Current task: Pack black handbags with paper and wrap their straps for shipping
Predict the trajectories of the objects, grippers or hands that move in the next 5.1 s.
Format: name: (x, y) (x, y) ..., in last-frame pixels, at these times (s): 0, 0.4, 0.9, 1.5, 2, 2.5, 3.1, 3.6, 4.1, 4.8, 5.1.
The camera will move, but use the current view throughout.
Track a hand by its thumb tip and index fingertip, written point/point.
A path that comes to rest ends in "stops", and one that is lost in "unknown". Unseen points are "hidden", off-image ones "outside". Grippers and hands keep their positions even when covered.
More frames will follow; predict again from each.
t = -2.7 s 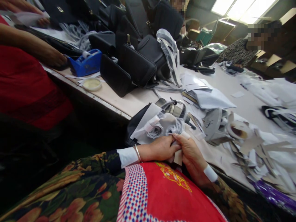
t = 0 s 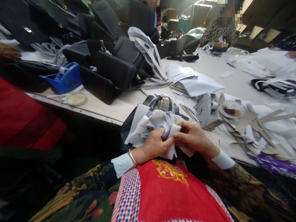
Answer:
coiled strap in white wrapping: (170, 133) (172, 134) (172, 133) (173, 132) (170, 135) (169, 135) (169, 138) (167, 138) (168, 141) (169, 141) (170, 139)
left hand: (176, 137)/(168, 139) (179, 141)/(169, 140) (176, 137)/(173, 135) (180, 137)/(174, 138) (178, 141)/(172, 141) (176, 137)/(171, 142) (174, 139)/(171, 141) (174, 140)/(170, 146) (174, 139)/(173, 142) (174, 140)/(175, 143) (174, 139)/(171, 141)

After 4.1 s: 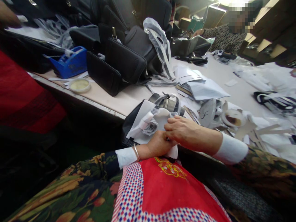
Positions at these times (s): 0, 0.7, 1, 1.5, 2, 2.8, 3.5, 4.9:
coiled strap in white wrapping: (171, 141) (173, 140) (174, 139) (173, 141) (176, 137) (178, 138) (176, 135) (175, 136)
left hand: (177, 140)/(175, 142) (178, 140)/(178, 144) (177, 140)/(174, 141) (181, 139)/(178, 142) (179, 142)/(176, 142) (180, 135)/(176, 142) (180, 135)/(177, 141) (173, 132)/(176, 139)
right hand: (167, 140)/(171, 140) (175, 142)/(176, 140) (171, 136)/(176, 138) (171, 141)/(173, 140) (182, 142)/(173, 138) (181, 136)/(180, 143) (178, 133)/(180, 140) (175, 133)/(179, 139)

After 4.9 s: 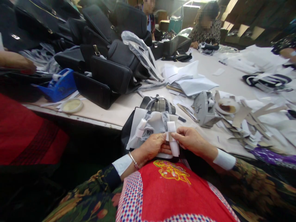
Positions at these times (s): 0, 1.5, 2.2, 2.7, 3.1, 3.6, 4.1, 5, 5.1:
left hand: (169, 133)/(174, 140) (172, 135)/(174, 139) (176, 136)/(174, 138) (179, 136)/(173, 137) (179, 136)/(174, 138) (176, 137)/(176, 139) (172, 137)/(172, 140) stops
right hand: (171, 134)/(177, 139) (170, 134)/(176, 140) (191, 129)/(188, 127) unknown

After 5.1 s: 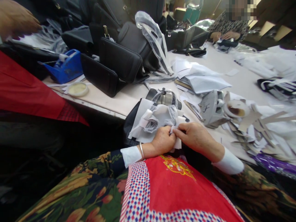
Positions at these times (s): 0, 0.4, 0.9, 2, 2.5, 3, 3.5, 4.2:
left hand: (175, 132)/(176, 135) (175, 132)/(175, 136) (179, 132)/(177, 135) (181, 135)/(179, 135) (184, 135)/(181, 133) (180, 127)/(179, 133) (171, 134)/(174, 130) (175, 139)/(180, 128)
right hand: (175, 130)/(179, 137) (171, 129)/(180, 133) (181, 132)/(181, 136) (181, 131)/(180, 135) (179, 130)/(176, 133) (180, 131)/(182, 138) (180, 135)/(177, 135) (179, 136)/(177, 135)

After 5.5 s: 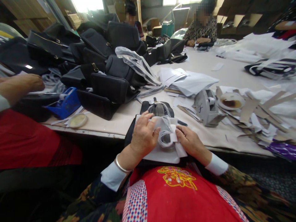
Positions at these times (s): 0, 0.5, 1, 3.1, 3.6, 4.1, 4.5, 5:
black handbag: (156, 134) (156, 134) (156, 136) (151, 142) (203, 131) (176, 132) (172, 131) (168, 137)
left hand: (160, 129)/(159, 119) (164, 138)/(162, 121) (139, 128)/(136, 120) (129, 145)/(145, 142) (136, 95)/(168, 103) (204, 170)/(199, 148) (151, 131)/(149, 119) (164, 115)/(162, 111)
right hand: (176, 130)/(175, 128) (178, 137)/(176, 126) (182, 142)/(180, 130) (165, 147)/(160, 128) unknown

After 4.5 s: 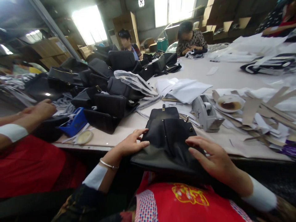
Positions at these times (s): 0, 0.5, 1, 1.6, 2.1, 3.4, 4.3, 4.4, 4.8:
black handbag: (166, 142) (167, 147) (166, 145) (165, 145) (167, 146) (165, 148) (162, 147) (162, 147) (164, 150)
left hand: (148, 142)/(147, 130) (161, 126)/(160, 121) (153, 126)/(152, 126) (169, 140)/(173, 132) (175, 161)/(181, 147) (176, 163)/(182, 151) (175, 162)/(179, 150) (173, 161)/(176, 149) (151, 121)/(152, 122)
right hand: (193, 149)/(188, 142) (170, 122)/(171, 118) (173, 122)/(173, 117) (180, 135)/(174, 132) (181, 136)/(187, 138) (189, 153)/(196, 155) (168, 142)/(163, 133) (165, 140)/(160, 131) (163, 143)/(158, 131)

